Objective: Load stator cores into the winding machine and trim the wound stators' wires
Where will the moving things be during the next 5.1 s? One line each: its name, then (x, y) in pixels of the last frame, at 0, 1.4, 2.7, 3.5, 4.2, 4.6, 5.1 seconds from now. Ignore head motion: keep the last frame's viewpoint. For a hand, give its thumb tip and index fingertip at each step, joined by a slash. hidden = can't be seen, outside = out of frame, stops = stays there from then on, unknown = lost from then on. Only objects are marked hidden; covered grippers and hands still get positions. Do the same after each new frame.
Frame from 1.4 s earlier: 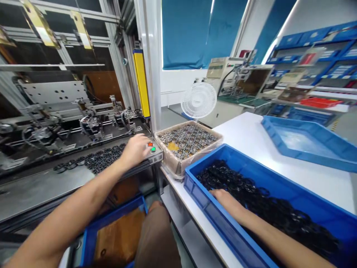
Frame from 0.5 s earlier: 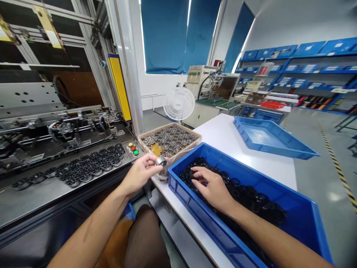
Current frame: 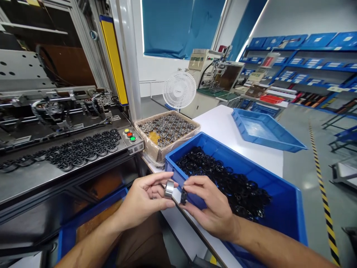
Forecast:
steel stator core: (169, 189) (174, 201) (155, 188) (149, 194) (173, 207) (171, 208) (172, 210)
black plastic end cap: (184, 196) (180, 202) hidden hidden hidden hidden hidden
black plastic end cap: hidden hidden hidden (199, 162) (179, 209) (178, 210) (178, 212)
left hand: (174, 205)/(174, 176) (183, 222)/(180, 190) (159, 199)/(162, 179) (160, 211)/(157, 183) (183, 230)/(179, 195) (182, 231)/(178, 196) (183, 233)/(180, 197)
right hand: (184, 202)/(184, 189) (184, 210)/(181, 197) (196, 176)/(193, 175) (196, 169)/(199, 169) (183, 213)/(179, 203) (183, 216)/(178, 203) (182, 221)/(179, 204)

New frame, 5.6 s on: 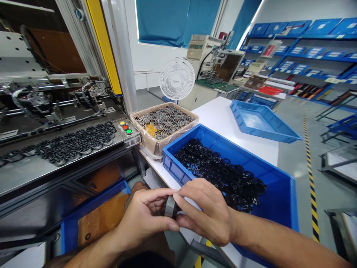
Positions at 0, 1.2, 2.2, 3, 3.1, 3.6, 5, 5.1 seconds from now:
steel stator core: (170, 207) (24, 156) hidden hidden hidden hidden hidden hidden
steel stator core: hidden hidden (159, 135) (170, 197) (170, 197) (169, 198) (146, 196) (152, 195)
left hand: (181, 232)/(180, 192) (31, 162)/(36, 155) (161, 140)/(159, 137) (179, 218)/(176, 186) (178, 218)/(176, 186) (178, 221)/(176, 186) (155, 208)/(156, 180) (162, 214)/(159, 182)
right hand: (180, 221)/(175, 201) (190, 166)/(189, 166) (192, 163)/(190, 163) (182, 202)/(177, 194) (181, 203)/(177, 192) (179, 206)/(175, 193) (187, 165)/(187, 164) (180, 187)/(178, 178)

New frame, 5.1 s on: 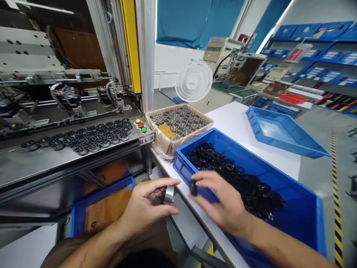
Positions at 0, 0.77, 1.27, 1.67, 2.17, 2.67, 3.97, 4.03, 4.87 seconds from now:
steel stator core: (170, 194) (184, 209) (183, 211) (183, 209) (174, 205) (35, 154) hidden hidden hidden
steel stator core: hidden hidden hidden hidden hidden hidden (172, 129) (169, 146) (183, 201)
black plastic end cap: (193, 188) (191, 211) (190, 213) (190, 214) (179, 209) hidden hidden hidden hidden
left hand: (179, 214)/(177, 182) (197, 238)/(193, 196) (196, 244)/(193, 199) (193, 231)/(194, 192) (172, 212)/(181, 191) (42, 156)/(43, 150) (173, 133)/(170, 131) (176, 149)/(172, 143) (195, 224)/(193, 191)
right hand: (196, 190)/(196, 181) (196, 217)/(195, 203) (196, 219)/(193, 207) (195, 223)/(192, 203) (191, 214)/(186, 188) (198, 181)/(195, 168) (206, 161)/(205, 159) (206, 166)/(204, 161) (199, 214)/(194, 197)

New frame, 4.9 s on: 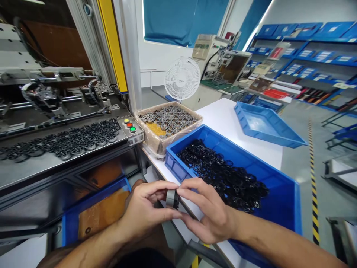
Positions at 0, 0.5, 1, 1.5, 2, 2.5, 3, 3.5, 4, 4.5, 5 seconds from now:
steel stator core: (170, 198) (170, 201) (170, 202) (171, 205) (171, 206) (171, 208) (166, 189) (147, 190) (158, 195) (169, 203) (168, 206)
black plastic end cap: (176, 199) (176, 203) (176, 204) (177, 207) (176, 208) (177, 210) (170, 194) hidden hidden hidden hidden
black plastic end cap: hidden hidden hidden hidden hidden hidden hidden hidden (179, 193) (176, 203) (174, 206)
left hand: (181, 220)/(179, 187) (180, 223)/(178, 189) (180, 225)/(180, 190) (181, 230)/(181, 192) (181, 232)/(179, 193) (180, 232)/(178, 193) (166, 196)/(173, 179) (156, 200)/(157, 177) (168, 211)/(167, 180) (177, 221)/(176, 190) (178, 226)/(177, 192)
right hand: (186, 210)/(179, 194) (182, 208)/(178, 194) (182, 212)/(179, 195) (182, 216)/(180, 198) (180, 221)/(178, 197) (184, 220)/(178, 200) (191, 164)/(190, 157) (191, 173)/(192, 170) (181, 195)/(181, 193) (181, 207)/(178, 197) (181, 214)/(177, 201)

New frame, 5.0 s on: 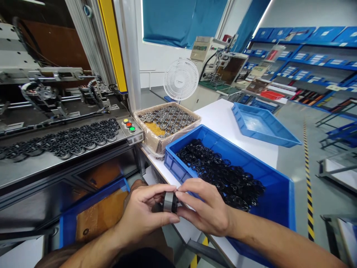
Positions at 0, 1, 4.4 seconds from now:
left hand: (179, 221)/(177, 189) (174, 212)/(177, 181) unknown
right hand: (181, 210)/(178, 197) (178, 212)/(174, 194) outside

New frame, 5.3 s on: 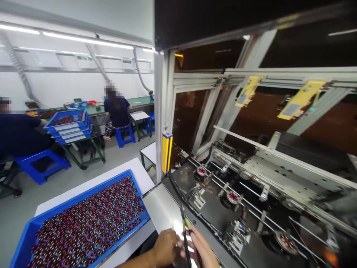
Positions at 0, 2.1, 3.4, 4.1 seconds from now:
green and black wire cutters: (186, 232) (208, 201) (238, 241) (275, 266)
left hand: (182, 247)/(181, 242) (181, 238)/(180, 229) (183, 241)/(176, 244) (181, 243)/(175, 243)
right hand: (192, 231)/(183, 223) (205, 200)/(204, 195) (239, 244)/(230, 234) (279, 258)/(269, 254)

